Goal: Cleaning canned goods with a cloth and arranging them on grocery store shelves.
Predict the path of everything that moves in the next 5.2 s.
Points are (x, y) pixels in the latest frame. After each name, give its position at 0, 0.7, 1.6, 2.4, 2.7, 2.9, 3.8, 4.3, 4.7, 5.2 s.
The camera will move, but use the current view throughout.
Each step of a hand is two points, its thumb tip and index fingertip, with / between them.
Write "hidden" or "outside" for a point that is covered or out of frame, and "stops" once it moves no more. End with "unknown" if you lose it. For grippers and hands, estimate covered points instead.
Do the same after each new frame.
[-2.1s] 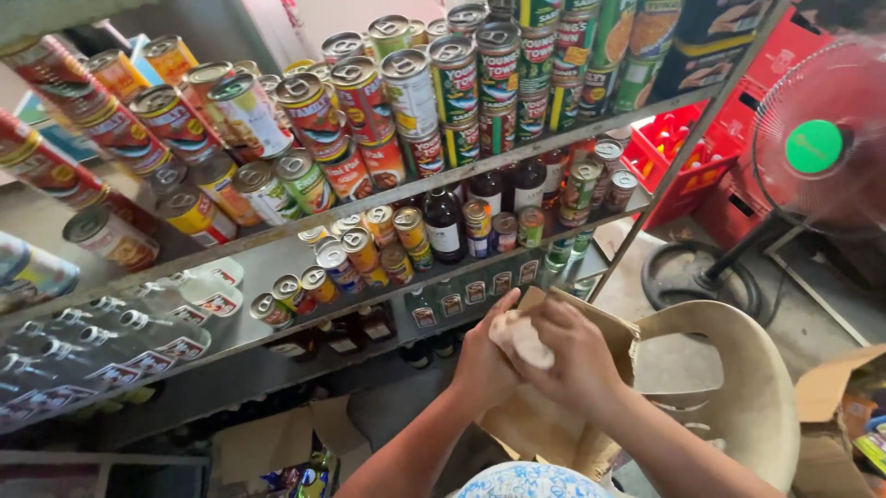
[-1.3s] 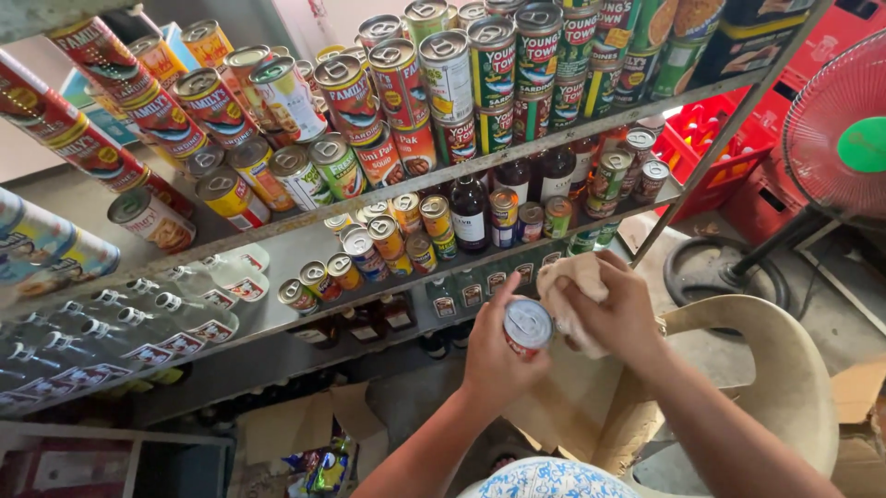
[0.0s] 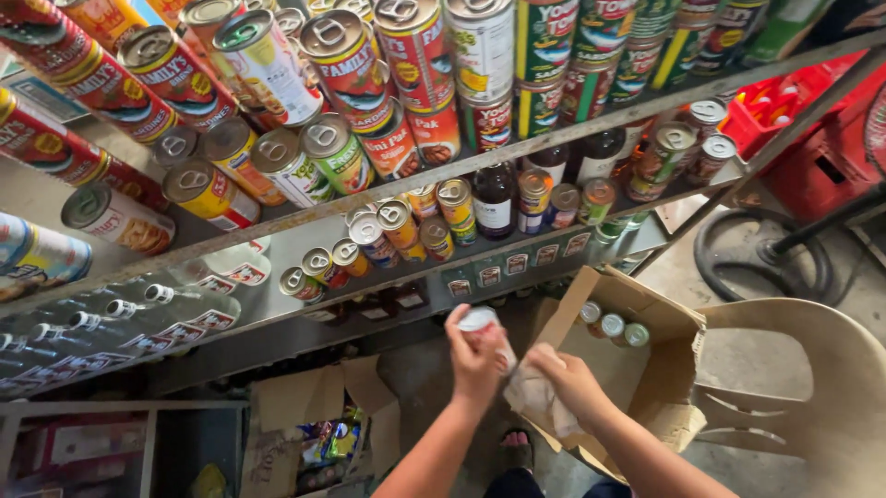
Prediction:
beige cleaning cloth: (537, 394) (454, 346) (443, 329) (436, 316) (549, 349) (621, 360) (638, 367) (689, 309) (683, 308) (659, 362)
small red-orange can: (482, 332) (393, 276) (394, 259) (392, 251) (395, 242) stops
green and orange tuna can: (634, 335) (634, 335) (634, 335) (634, 335) (634, 335) (634, 335) (638, 321) (652, 324) (653, 373) (618, 374)
left hand: (509, 333)/(475, 307) (410, 277)/(372, 264) (408, 264)/(370, 251) (412, 261)/(369, 249) (518, 327)/(509, 315) (605, 355)/(605, 337) (637, 326)/(652, 304) (666, 300)/(653, 282) (658, 309)/(673, 300) (674, 407)/(645, 331)
right hand: (534, 352)/(525, 362) (414, 333)/(414, 271) (405, 314)/(418, 252) (417, 317)/(433, 269) (550, 336)/(547, 325) (623, 343)/(619, 339) (646, 341)/(641, 342) (695, 290)/(681, 284) (679, 328)/(682, 302) (656, 390)/(682, 366)

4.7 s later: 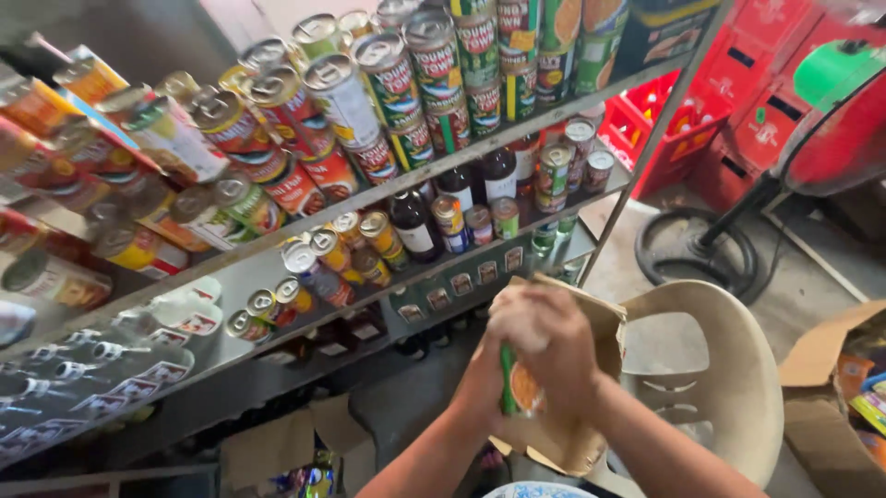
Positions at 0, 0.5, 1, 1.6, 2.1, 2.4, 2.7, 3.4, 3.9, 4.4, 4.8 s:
beige cleaning cloth: (519, 321) (482, 365) (498, 383) (519, 358) (542, 352) (545, 371) (563, 387) (559, 387) stops
green and orange tuna can: (518, 380) (470, 378) (486, 394) (496, 389) (481, 358) (502, 340) (523, 329) (547, 217) (543, 209) (538, 204) (532, 201)
left hand: (506, 325)/(527, 317) (507, 401)/(479, 342) (507, 424)/(486, 369) (512, 416)/(493, 365) (513, 376)/(490, 335) (530, 344)/(501, 307) (548, 335)/(522, 309) (560, 229)/(549, 193) (550, 221)/(542, 194) (542, 205)/(543, 195) (577, 318)/(584, 309)
right hand: (512, 337)/(507, 316) (473, 386)/(488, 363) (503, 406)/(499, 378) (499, 380)/(507, 352) (534, 322)/(519, 318) (545, 335)/(522, 336) (558, 370)/(547, 373) (544, 241)/(559, 235) (546, 225)/(547, 232) (542, 235)/(545, 234) (542, 373)/(549, 362)

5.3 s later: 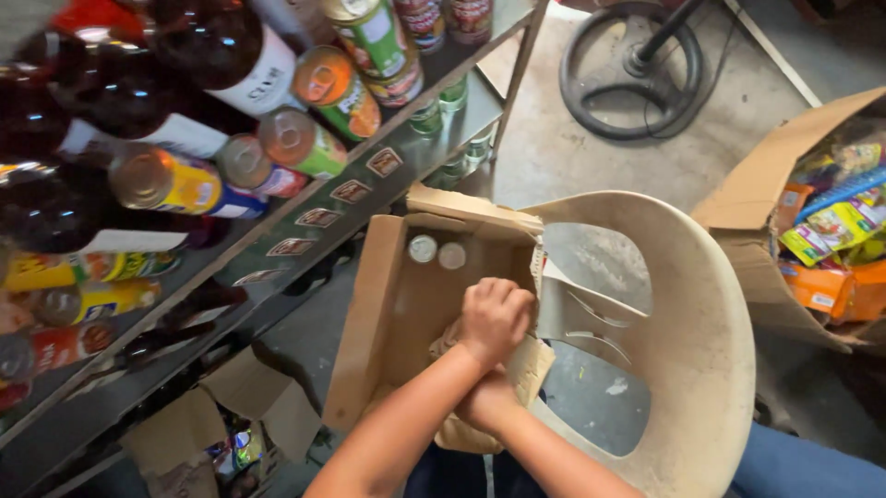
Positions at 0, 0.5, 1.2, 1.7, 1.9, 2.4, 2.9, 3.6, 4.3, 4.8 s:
beige cleaning cloth: (446, 343) (461, 341) (453, 334) (459, 302) (488, 305) (396, 453) outside outside outside (398, 448)
red Family's sardine can: hidden hidden hidden (535, 298) (441, 329) (423, 466) (368, 492) outside outside outside
left hand: (526, 306)/(528, 300) (561, 282)/(568, 250) (555, 269)/(556, 252) (531, 333)/(539, 278) (448, 360)/(433, 296) (388, 419)/(431, 401) outside outside outside outside/(247, 457)
right hand: (447, 389)/(452, 374) (472, 321)/(490, 309) (447, 345)/(446, 328) (538, 329)/(530, 282) (496, 299)/(486, 272) (390, 426)/(390, 407) outside outside outside/(280, 485) (365, 427)/(378, 404)

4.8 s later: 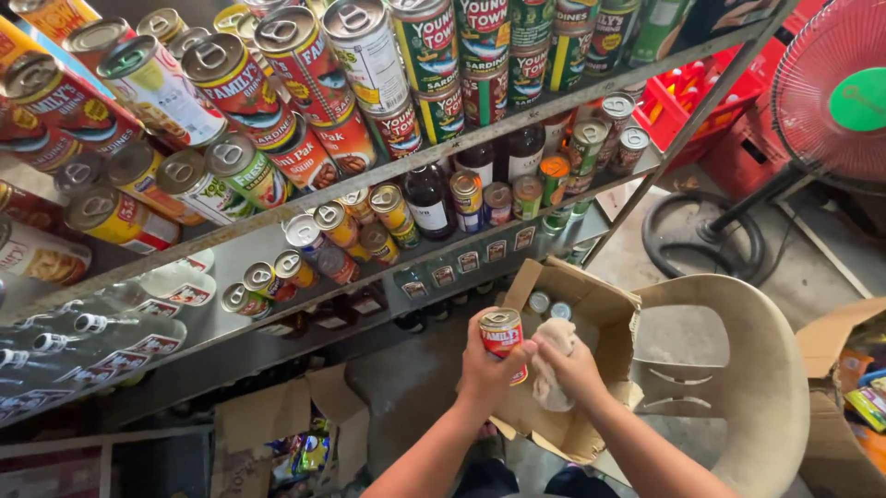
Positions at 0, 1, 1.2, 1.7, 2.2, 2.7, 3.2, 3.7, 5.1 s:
beige cleaning cloth: (554, 360) (527, 358) (527, 358) (527, 358) (527, 358) (541, 357) (550, 356) (556, 355) (583, 315)
red Family's sardine can: (504, 342) (504, 172) (499, 167) (496, 162) (495, 169) stops
yellow can with red picture: (561, 311) (561, 311) (561, 311) (561, 311) (561, 311) (561, 311) (561, 311) (553, 307) (543, 350)
left hand: (528, 342)/(498, 308) (505, 185)/(497, 157) (500, 184)/(493, 162) (502, 178)/(497, 157) (504, 189)/(502, 159) (560, 365)/(557, 346) (558, 313)/(557, 290) (554, 308)/(561, 289) (571, 381)/(543, 330)
right hand: (540, 335)/(539, 333) (503, 192)/(512, 162) (502, 191)/(512, 158) (504, 192)/(511, 162) (526, 232)/(550, 205) (528, 384)/(534, 363) (529, 363)/(540, 350) (532, 348)/(548, 331) (590, 329)/(593, 303)

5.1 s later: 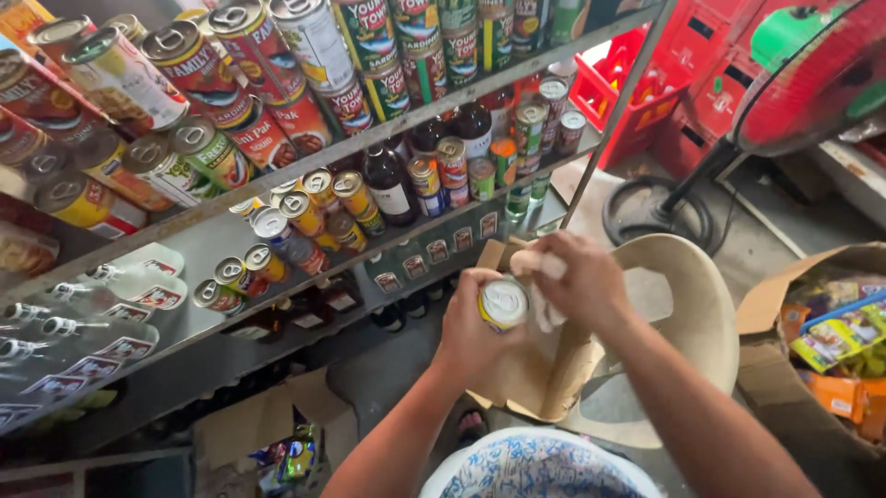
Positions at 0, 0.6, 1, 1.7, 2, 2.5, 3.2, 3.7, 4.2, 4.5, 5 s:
beige cleaning cloth: (540, 277) (548, 289) (523, 263) (492, 282) (510, 312) (523, 335) stops
yellow can with red picture: (503, 304) (479, 300) (530, 335) (462, 249) (463, 304) (448, 329) (339, 309) (252, 277) (251, 266) (253, 263) (278, 247)
left hand: (527, 322)/(497, 278) (522, 308)/(486, 265) (557, 326)/(518, 294) (451, 254)/(483, 250) (449, 292)/(482, 282) (434, 314)/(436, 313) (366, 308)/(330, 294) (273, 281)/(233, 268) (270, 266)/(232, 258) (275, 268)/(232, 256) (400, 306)/(389, 288)
right hand: (538, 273)/(539, 250) (552, 258)/(526, 254) (533, 274)/(512, 267) (473, 295)/(459, 260) (488, 295)/(496, 266) (508, 325)/(515, 292) (372, 329)/(369, 300) (292, 317)/(286, 278) (283, 305)/(281, 270) (283, 304)/(280, 275) (445, 304)/(440, 294)

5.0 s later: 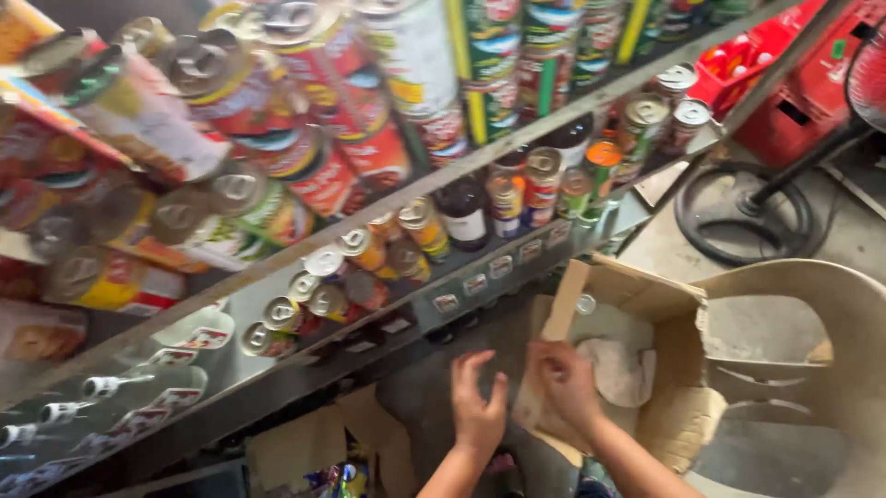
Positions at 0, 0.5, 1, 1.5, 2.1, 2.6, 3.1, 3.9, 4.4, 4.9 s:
beige cleaning cloth: (615, 371) (615, 371) (597, 335) (597, 364) (663, 349) (651, 349) (671, 434) (642, 456) (653, 405) (686, 351)
yellow and blue can: (586, 303) (586, 303) (586, 303) (576, 292) (620, 352) (598, 366) (593, 374) (583, 388) (622, 392) (659, 396)
left hand: (494, 375)/(479, 353) (604, 382)/(584, 356) (578, 344)/(554, 325) (594, 297)/(567, 271) (641, 359)/(612, 322) (635, 351)/(607, 318) (679, 440)/(645, 380) (634, 439)/(607, 383) (664, 444)/(620, 376) (721, 445)/(666, 381)
right hand: (541, 364)/(533, 349) (592, 380)/(592, 347) (577, 351)/(584, 323) (587, 358)/(596, 351) (680, 342)/(660, 325) (659, 345)/(650, 312) (688, 479)/(669, 446) outside/(636, 473) (660, 441)/(647, 391) (708, 375)/(669, 335)

